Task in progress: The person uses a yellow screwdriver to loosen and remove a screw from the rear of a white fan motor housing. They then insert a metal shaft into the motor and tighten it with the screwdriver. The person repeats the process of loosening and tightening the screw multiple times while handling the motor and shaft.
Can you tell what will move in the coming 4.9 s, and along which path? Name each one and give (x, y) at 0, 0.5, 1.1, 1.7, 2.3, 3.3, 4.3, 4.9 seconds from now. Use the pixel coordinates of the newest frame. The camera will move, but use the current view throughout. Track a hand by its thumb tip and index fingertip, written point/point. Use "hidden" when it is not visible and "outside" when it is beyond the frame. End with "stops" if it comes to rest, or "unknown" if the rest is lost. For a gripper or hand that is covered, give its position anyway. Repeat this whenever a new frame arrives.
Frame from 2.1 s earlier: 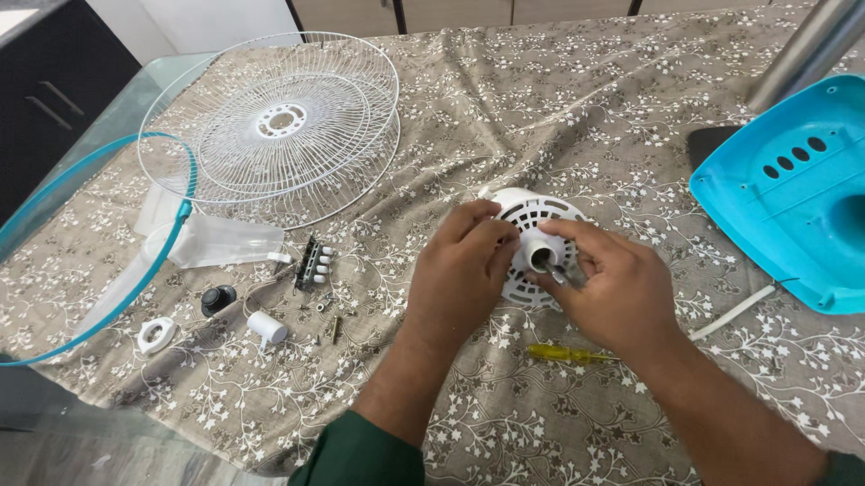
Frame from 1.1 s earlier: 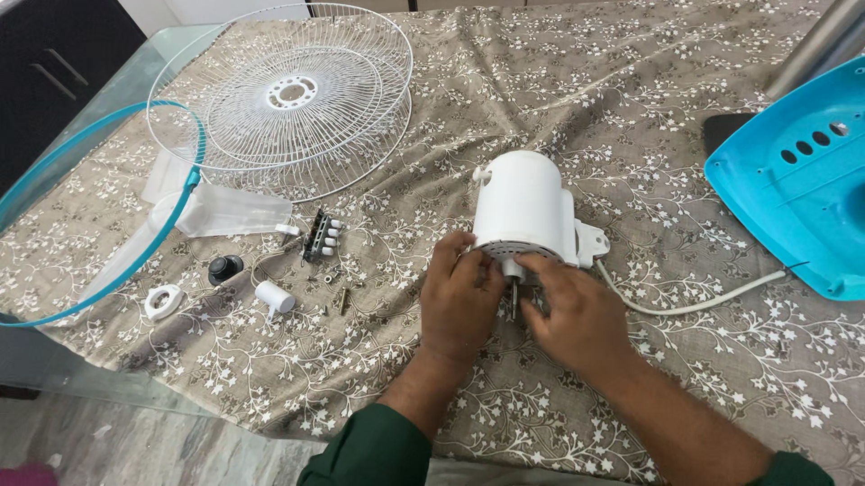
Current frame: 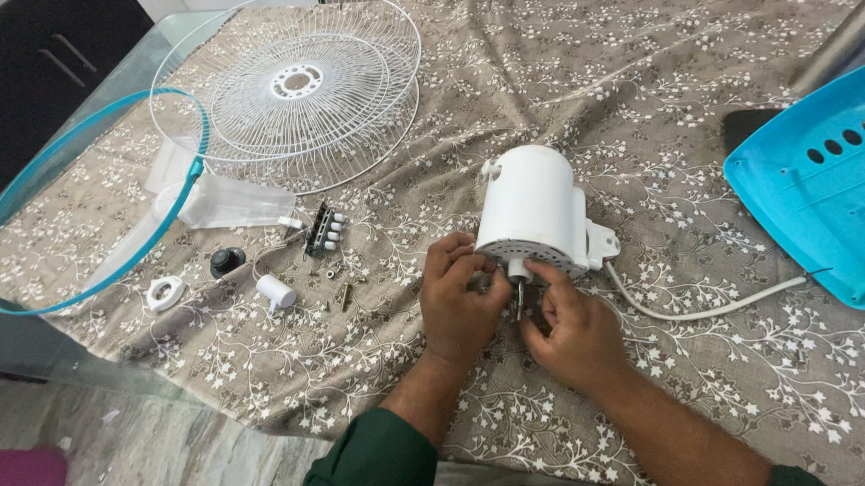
white fan motor housing: (532, 212) (532, 209) (535, 218) (549, 219) (556, 242) (554, 250) (545, 257) (550, 262)
small metal screw: hidden hidden hidden (601, 284) (604, 247) (573, 247) (565, 257) (572, 266)
left hand: (496, 272)/(489, 267) (530, 323)/(525, 310) (508, 309)/(524, 291) (551, 206)/(548, 203) (571, 237)/(562, 232) (583, 248)/(568, 238) (561, 258)/(556, 245) (557, 261)/(556, 252)
right hand: (529, 322)/(531, 267) (577, 285)/(550, 312) (598, 291)/(579, 281) (615, 294)/(603, 295) (624, 259)/(625, 241) (576, 254)/(574, 247) (574, 266)/(582, 257) (580, 279)/(588, 264)

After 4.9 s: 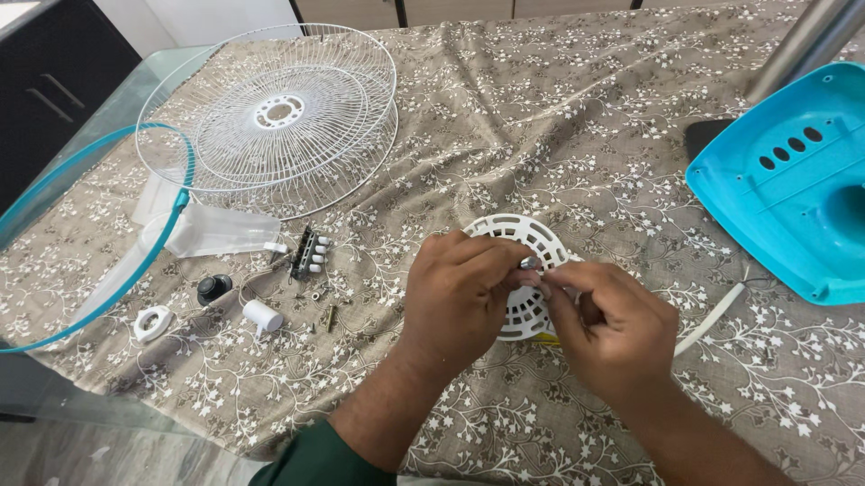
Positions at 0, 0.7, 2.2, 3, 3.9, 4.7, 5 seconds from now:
left hand: (526, 271)/(524, 262) (537, 273)/(532, 265) (544, 274)/(533, 269) (539, 273)/(534, 263) (544, 274)/(534, 269) stops
right hand: (551, 287)/(556, 273) (550, 301)/(550, 284) (538, 298)/(549, 280) (561, 284)/(561, 280) (552, 297)/(544, 285) stops

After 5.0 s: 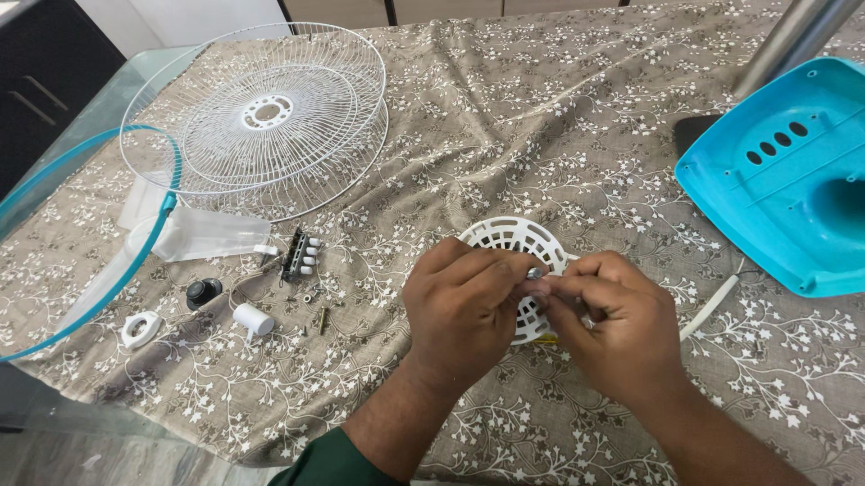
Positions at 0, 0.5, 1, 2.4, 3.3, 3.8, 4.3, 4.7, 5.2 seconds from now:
yellow screwdriver: (549, 340) (549, 340) (549, 340) (549, 340) (549, 340) (548, 369) (663, 300) (622, 285) (624, 333)
right hand: (541, 299)/(541, 280) (543, 301)/(544, 282) (544, 299)/(548, 282) (538, 298)/(558, 286) (584, 388)/(574, 377) (551, 370)/(549, 350) (651, 286)/(645, 231) (605, 259)/(648, 203) (581, 285)/(631, 231)

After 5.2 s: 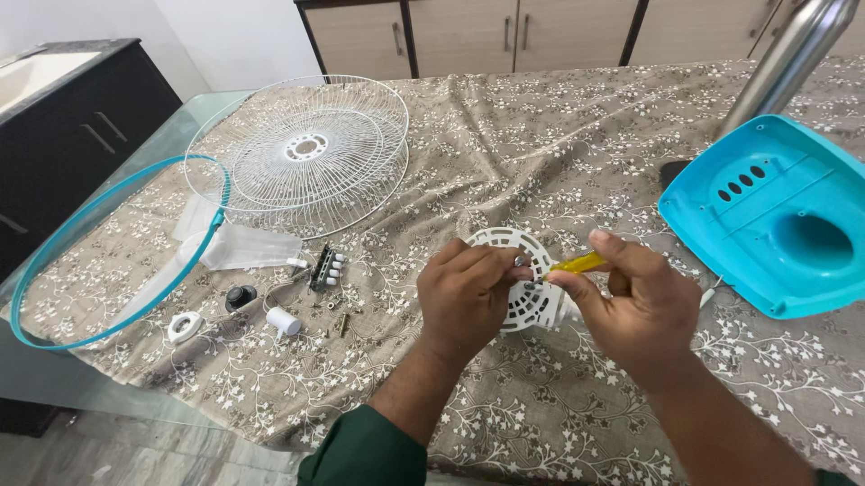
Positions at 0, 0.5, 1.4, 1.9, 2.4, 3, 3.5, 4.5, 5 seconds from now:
right hand: (564, 277)/(600, 231) (555, 262)/(567, 229) (552, 256)/(578, 226) (566, 265)/(590, 236) (584, 255)/(596, 231) (566, 263)/(606, 244) (570, 246)/(581, 217) (567, 251)/(604, 225) (562, 250)/(597, 227)

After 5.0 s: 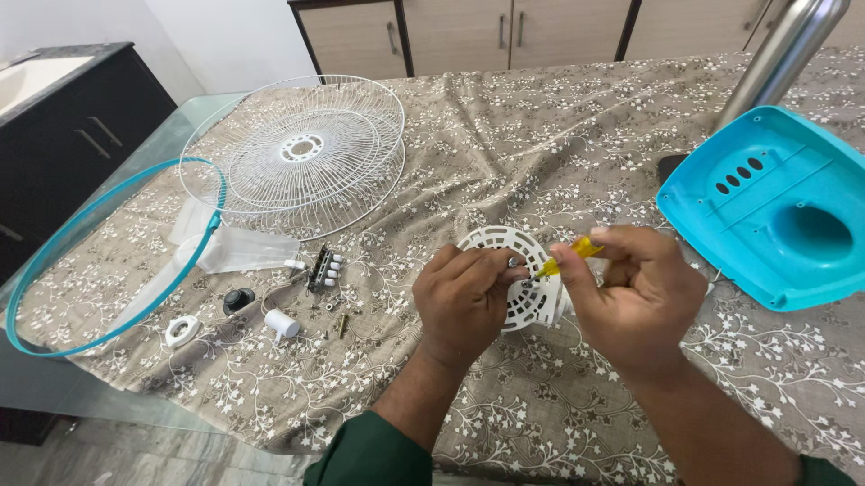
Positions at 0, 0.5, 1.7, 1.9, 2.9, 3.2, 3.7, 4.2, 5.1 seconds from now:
yellow screwdriver: (569, 257) (567, 262) (559, 257) (563, 265) (562, 250) (552, 250) (555, 242) (553, 244) (588, 297)
right hand: (560, 251)/(595, 227) (570, 249)/(598, 234) (569, 250)/(591, 227) (566, 258)/(588, 241) (555, 254)/(604, 223) (566, 248)/(580, 222) (559, 247)/(582, 218) (552, 257)/(583, 219) (541, 351)/(567, 271)

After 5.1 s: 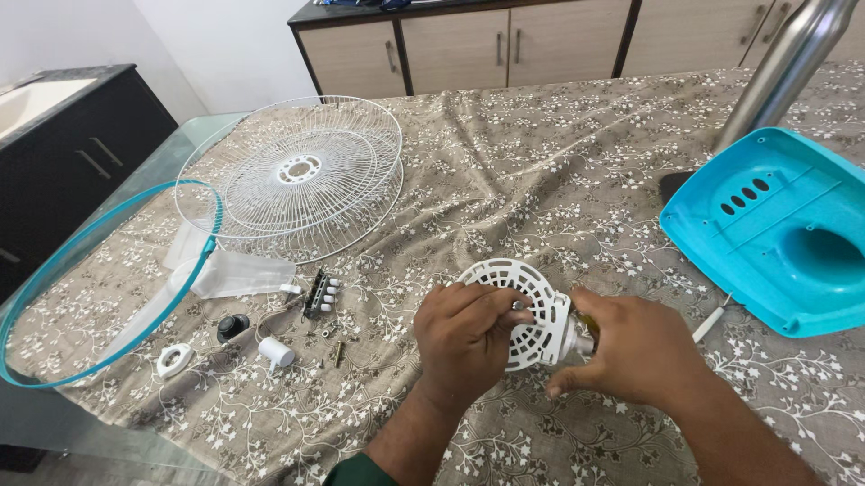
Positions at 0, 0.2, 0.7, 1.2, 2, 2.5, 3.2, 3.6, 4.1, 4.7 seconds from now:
white fan motor housing: (515, 312) (521, 316) (532, 282) (518, 254) (513, 268) stops
yellow screwdriver: (591, 325) (589, 331) hidden hidden (579, 296) (586, 348) (565, 399) (564, 396) (641, 376) (628, 348)
left hand: (532, 305)/(521, 301) (539, 312)/(526, 306) (551, 283)/(538, 280) (508, 286)/(508, 274) (509, 354)/(506, 337) (530, 363)/(514, 337) (543, 410)/(555, 388) (544, 408)/(549, 389) (539, 405)/(540, 395) (526, 412)/(526, 404)
right hand: (543, 384)/(569, 298) (559, 387)/(576, 346) (561, 336)/(579, 313) (560, 295)/(574, 285) (568, 333)/(558, 264) (590, 285)/(585, 314) (573, 345)/(557, 357) (573, 342)/(555, 354) (611, 320)/(605, 336) (608, 365)/(616, 360)

